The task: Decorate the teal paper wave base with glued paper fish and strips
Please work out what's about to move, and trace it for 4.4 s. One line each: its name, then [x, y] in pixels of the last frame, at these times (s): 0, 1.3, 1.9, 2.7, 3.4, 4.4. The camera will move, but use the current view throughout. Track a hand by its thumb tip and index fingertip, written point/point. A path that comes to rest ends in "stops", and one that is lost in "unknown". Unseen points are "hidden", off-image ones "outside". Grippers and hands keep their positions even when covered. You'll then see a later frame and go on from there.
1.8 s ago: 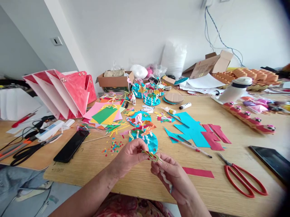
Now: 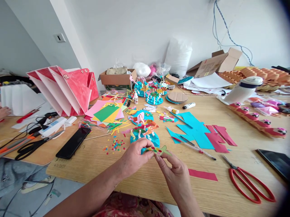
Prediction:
green paper fish with colored dots: [157, 151] [157, 153] [156, 152] [157, 151] [160, 153] [168, 139]
white wavy paper strip: hidden hidden hidden hidden [158, 162] [163, 155]
left hand: [153, 152]/[154, 152] [156, 154]/[155, 154] [155, 152]/[155, 155] [156, 152]/[155, 154] [160, 154]/[157, 154] [166, 149]/[167, 134]
right hand: [156, 156]/[154, 159] [157, 158]/[154, 160] [156, 158]/[154, 159] [155, 157]/[151, 156] [158, 164]/[156, 168] [162, 158]/[165, 163]

